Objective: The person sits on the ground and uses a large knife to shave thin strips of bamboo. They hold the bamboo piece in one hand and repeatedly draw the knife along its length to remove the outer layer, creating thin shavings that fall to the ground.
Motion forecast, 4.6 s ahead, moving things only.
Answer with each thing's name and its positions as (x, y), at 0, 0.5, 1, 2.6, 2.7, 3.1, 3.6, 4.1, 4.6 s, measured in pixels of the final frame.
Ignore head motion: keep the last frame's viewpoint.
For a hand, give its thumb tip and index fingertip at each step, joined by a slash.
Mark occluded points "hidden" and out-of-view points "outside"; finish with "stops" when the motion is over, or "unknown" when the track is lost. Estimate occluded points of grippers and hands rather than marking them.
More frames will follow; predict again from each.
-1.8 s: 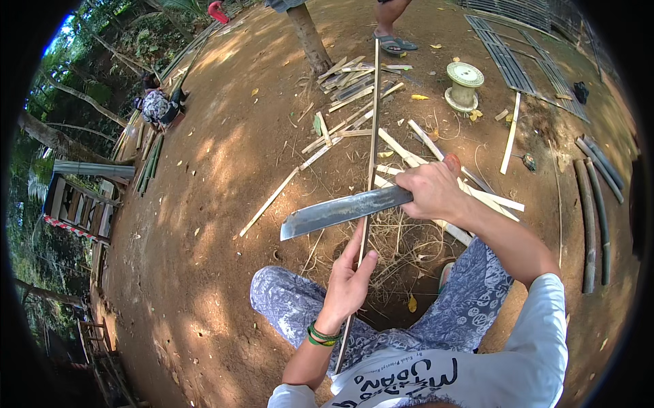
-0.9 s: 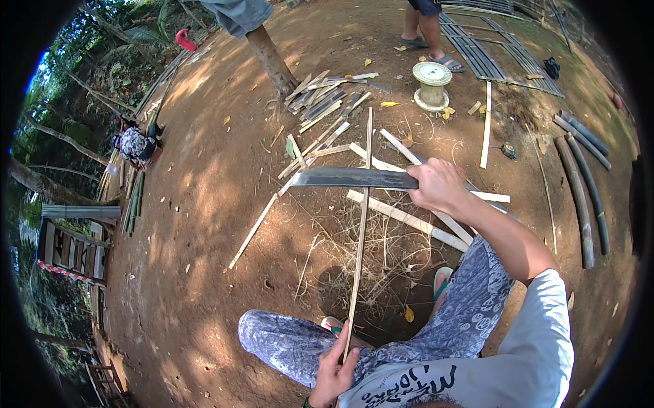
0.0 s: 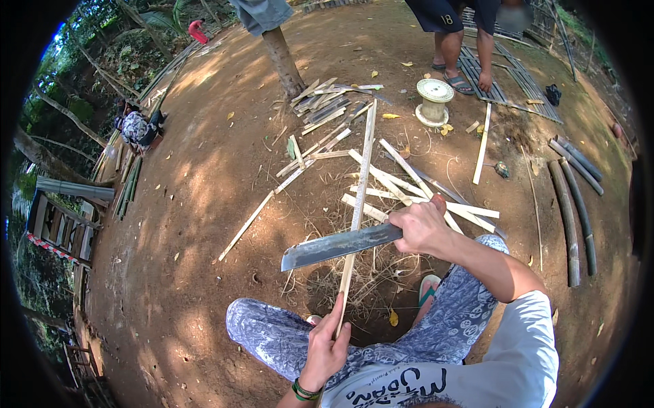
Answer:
large machete knife: (347, 243) (364, 207) (380, 182) (529, 196) (530, 217) (543, 215) (532, 185) (522, 172) (487, 141)
narrow bamboo strip: (359, 209) (359, 236) (361, 267) (510, 191) (513, 214) (529, 211) stops
left hand: (347, 326)/(339, 294) (341, 351)/(333, 321) (330, 385)/(328, 365) (255, 301)/(248, 293) (255, 313)/(244, 303) (262, 358)/(247, 349) outside/(300, 405) (338, 397)/(343, 383) (375, 317)/(366, 302)
right hand: (403, 238)/(401, 229) (418, 211)/(415, 206) (427, 191)/(428, 191) (518, 234)/(521, 238) (518, 246)/(520, 250) (538, 252)/(542, 252) (524, 213)/(529, 214) (513, 198)/(517, 193) (481, 171)/(491, 143)

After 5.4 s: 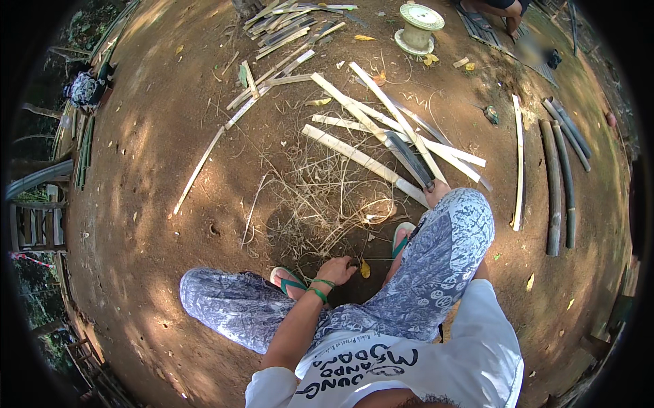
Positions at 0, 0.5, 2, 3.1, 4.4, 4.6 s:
large machete knife: (411, 161) (440, 136) (313, 222) (109, 124) (210, 317) (218, 300)
wide bamboo strip: (372, 126) (372, 88) (212, 193) (226, 14) (266, 296) (256, 295)
left hand: (355, 267)/(349, 258) (304, 128)/(308, 127) (77, 254)/(100, 188) (225, 2)/(216, 12) outside/(206, 400) outside/(194, 397)
right hand: (428, 192)/(434, 190) (442, 176)/(449, 172) (331, 285)/(341, 287) (251, 187)/(257, 164) (287, 336)/(296, 326) (293, 338)/(298, 326)

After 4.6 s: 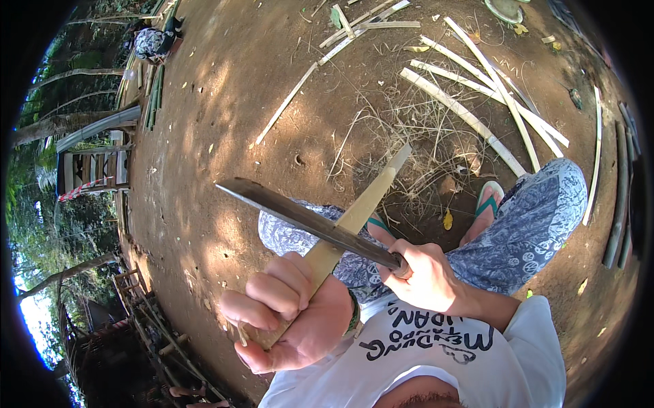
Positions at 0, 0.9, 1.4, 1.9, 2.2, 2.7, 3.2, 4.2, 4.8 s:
large machete knife: (312, 222) (372, 181) (354, 190) (362, 116) (323, 144) (374, 128) (377, 124) (405, 119) (361, 117)
wide bamboo strip: (349, 224) (354, 220) (351, 203) (324, 135) (336, 133) (329, 139) (325, 144) (320, 141) (301, 141)
left hand: (238, 360)/(275, 327) (242, 352)/(278, 317) (230, 311)/(271, 293) (178, 195)/(224, 190) (212, 186)/(249, 185) (214, 201)/(252, 197) (236, 204)/(272, 199) (229, 218)/(261, 211) (209, 192)/(237, 183)
right hand: (383, 275)/(392, 262) (408, 232)/(416, 227) (406, 220)/(413, 219) (393, 168)/(400, 169) (376, 185)/(384, 181) (397, 164)/(404, 164) (406, 165)/(412, 165) (422, 147)/(427, 146) (382, 163)/(392, 162)

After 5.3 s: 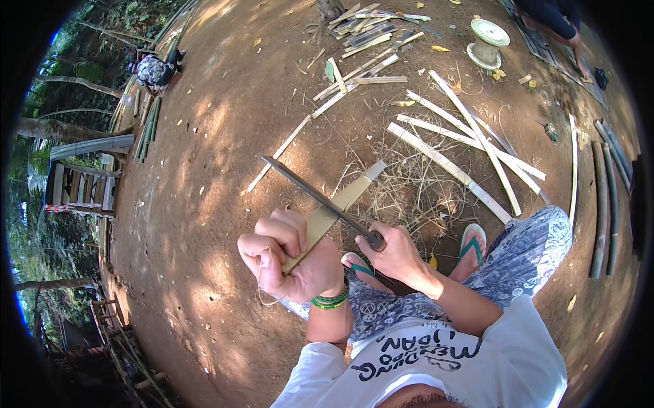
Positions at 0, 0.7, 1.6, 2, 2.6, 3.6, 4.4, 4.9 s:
large machete knife: (322, 199) (358, 182) (376, 191) (398, 177) (416, 170) (433, 87) (348, 118) (351, 227)
wide bamboo strip: (329, 212) (327, 204) (317, 199) (319, 193) (311, 228) (370, 191) (383, 146) (369, 129)
left hand: (259, 255)/(276, 255) (249, 257)/(270, 259) (240, 249)/(259, 250) (227, 240)/(248, 244) (171, 364)/(195, 360) (309, 330)/(307, 316) (382, 211)/(395, 189) (375, 192)/(372, 167)
right hand: (359, 242)/(368, 243) (379, 223)/(385, 225) (389, 210)/(393, 210) (405, 204)/(410, 204) (413, 182)/(418, 185) (397, 121)/(406, 120) (408, 153)/(423, 143) (423, 215)/(432, 205)

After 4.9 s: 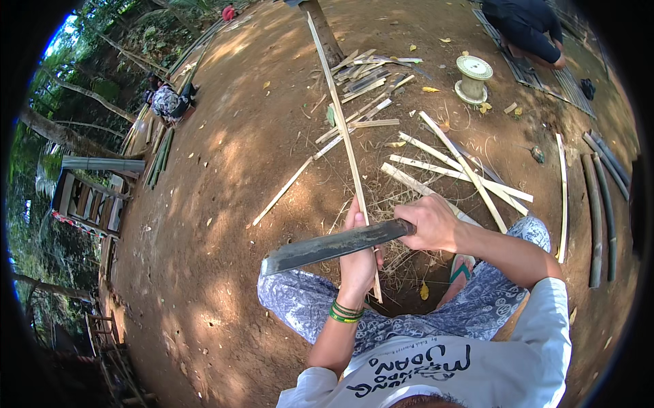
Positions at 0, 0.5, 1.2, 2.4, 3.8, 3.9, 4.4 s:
large machete knife: (339, 245) (355, 202) (356, 227) (377, 131) (372, 180) (403, 117) (430, 83)
wide bamboo strip: (353, 163) (362, 174) (350, 184) (373, 209) (366, 224) (372, 231) (371, 212)
left hand: (357, 213)/(357, 196) (363, 234)/(368, 214) (353, 251)/(364, 238) (359, 293)/(370, 276) (343, 328)/(356, 312) (340, 339)/(354, 328) (352, 321)/(351, 303)
right hand: (401, 234)/(408, 225) (415, 196)/(418, 189) (413, 207)/(411, 197) (429, 159)/(435, 155) (424, 170)/(430, 164) (447, 141)/(451, 139) (436, 123)/(445, 132)

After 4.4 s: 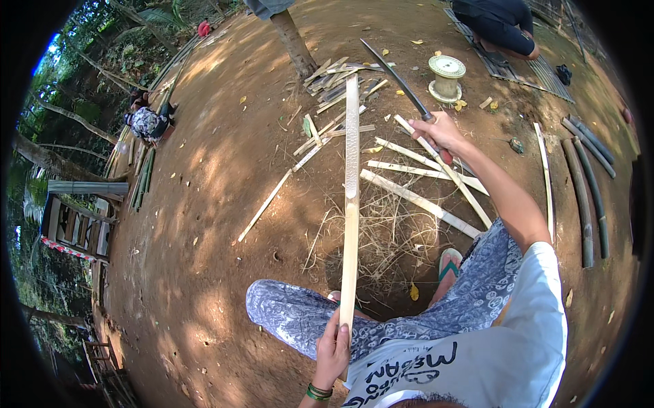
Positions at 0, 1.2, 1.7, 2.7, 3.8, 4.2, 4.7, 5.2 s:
large machete knife: (402, 86) (323, 207) (328, 186) (357, 162) (333, 211) (354, 135) (353, 124) (335, 180)
wide bamboo strip: (352, 219) (347, 179) (344, 203) (345, 241) (349, 218) (350, 238) (336, 227) (357, 216)
left hand: (343, 328)/(340, 311) (351, 214)/(354, 217) (350, 237)/(351, 247) (345, 311)/(346, 312) (349, 250)/(347, 231) (342, 304)/(341, 281) (329, 288)/(338, 267) (352, 263)/(354, 239)
right hand: (410, 125)/(421, 133) (380, 194)/(386, 187) (390, 169)/(393, 165) (410, 164)/(412, 162) (390, 198)/(392, 193) (407, 152)/(410, 151) (398, 151)/(404, 156) (395, 179)/(397, 174)

